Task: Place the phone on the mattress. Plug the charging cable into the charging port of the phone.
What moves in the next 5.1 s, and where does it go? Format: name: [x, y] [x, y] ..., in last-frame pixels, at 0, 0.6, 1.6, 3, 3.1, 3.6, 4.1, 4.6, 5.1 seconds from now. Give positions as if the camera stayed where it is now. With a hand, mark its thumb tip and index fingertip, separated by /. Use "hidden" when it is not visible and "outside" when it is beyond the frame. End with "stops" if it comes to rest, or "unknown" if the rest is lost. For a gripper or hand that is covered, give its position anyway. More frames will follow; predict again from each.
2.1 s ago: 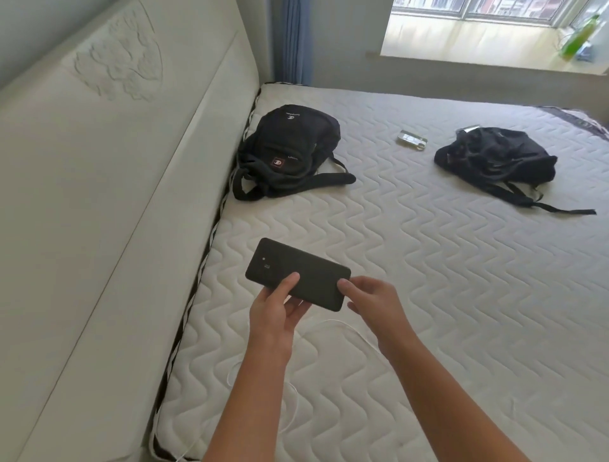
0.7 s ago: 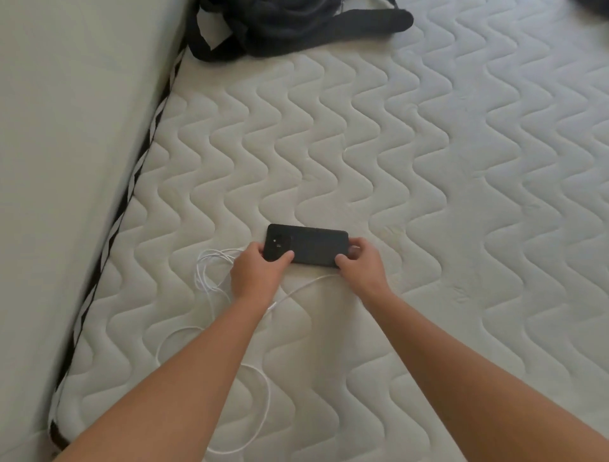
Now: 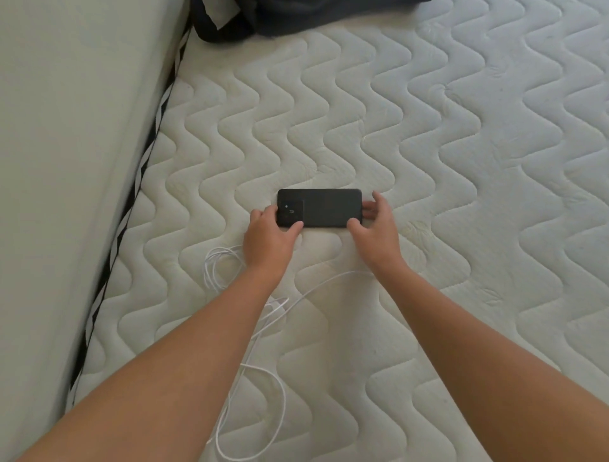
white charging cable: [284, 312] [284, 312] [284, 312] [349, 306] [345, 304] [304, 299] [291, 287] [253, 286] [284, 314]
left hand: [300, 220]/[280, 214] [296, 222]/[276, 205] [466, 318]/[465, 301] outside outside [571, 352]/[558, 364] [502, 291]/[492, 303] [390, 224]/[389, 225] [309, 203]/[313, 207]
right hand: [350, 218]/[372, 193] [357, 222]/[363, 199] [526, 310]/[523, 292] outside outside [595, 389]/[595, 389] [532, 309]/[523, 312] [447, 250]/[445, 255] [396, 225]/[402, 211]

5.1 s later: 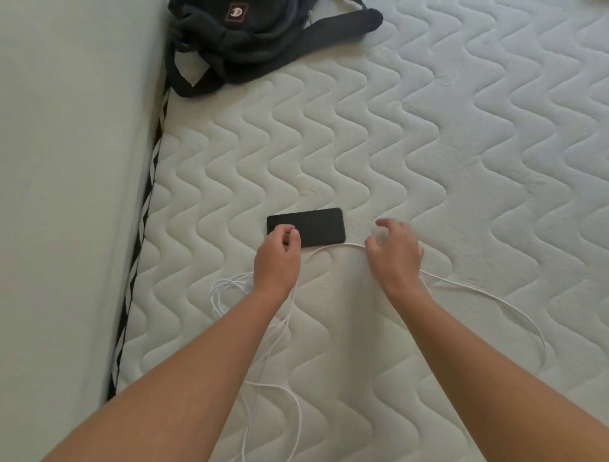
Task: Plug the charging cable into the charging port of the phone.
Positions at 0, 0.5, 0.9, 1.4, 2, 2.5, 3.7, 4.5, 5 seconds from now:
black smartphone: [306, 228] [299, 229] [232, 229] [173, 241] [163, 243] stops
white charging cable: [287, 316] [287, 316] [287, 316] [287, 316] [287, 316] [287, 316] [287, 316] [277, 293] [279, 313]
left hand: [293, 228]/[297, 230] [270, 228]/[263, 220] [213, 237]/[198, 221] [169, 251]/[146, 236] [159, 260]/[149, 243] [163, 258]/[159, 241] [311, 230]/[306, 219] [386, 256]/[373, 244] [291, 255]/[285, 246]
right hand: [374, 235]/[378, 220] [316, 222]/[331, 204] [252, 217]/[267, 202] [184, 243]/[190, 228] [169, 251]/[180, 233] [176, 254]/[190, 227] [354, 240]/[373, 223] [445, 291]/[437, 279] [381, 273]/[381, 280]

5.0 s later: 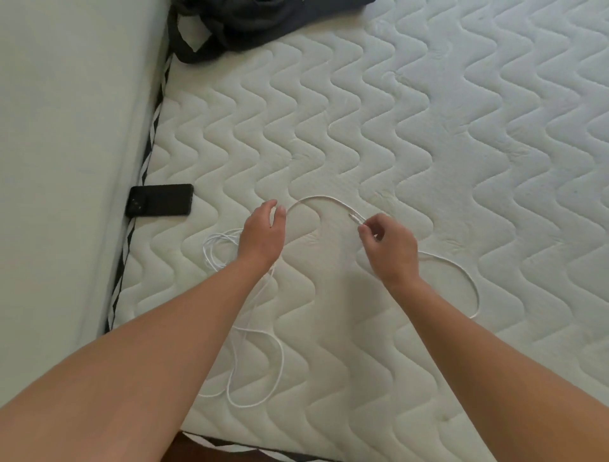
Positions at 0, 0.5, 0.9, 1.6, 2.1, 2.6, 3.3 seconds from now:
white charging cable: [269, 276] [270, 280] [265, 287] [270, 295] stops
left hand: [280, 207]/[275, 202] [188, 208]/[189, 202] [167, 216]/[165, 196] [169, 224]/[172, 196] stops
right hand: [363, 225]/[363, 232] [255, 220]/[252, 224] [197, 207]/[198, 209] [204, 201]/[202, 201] [203, 199]/[199, 199] stops

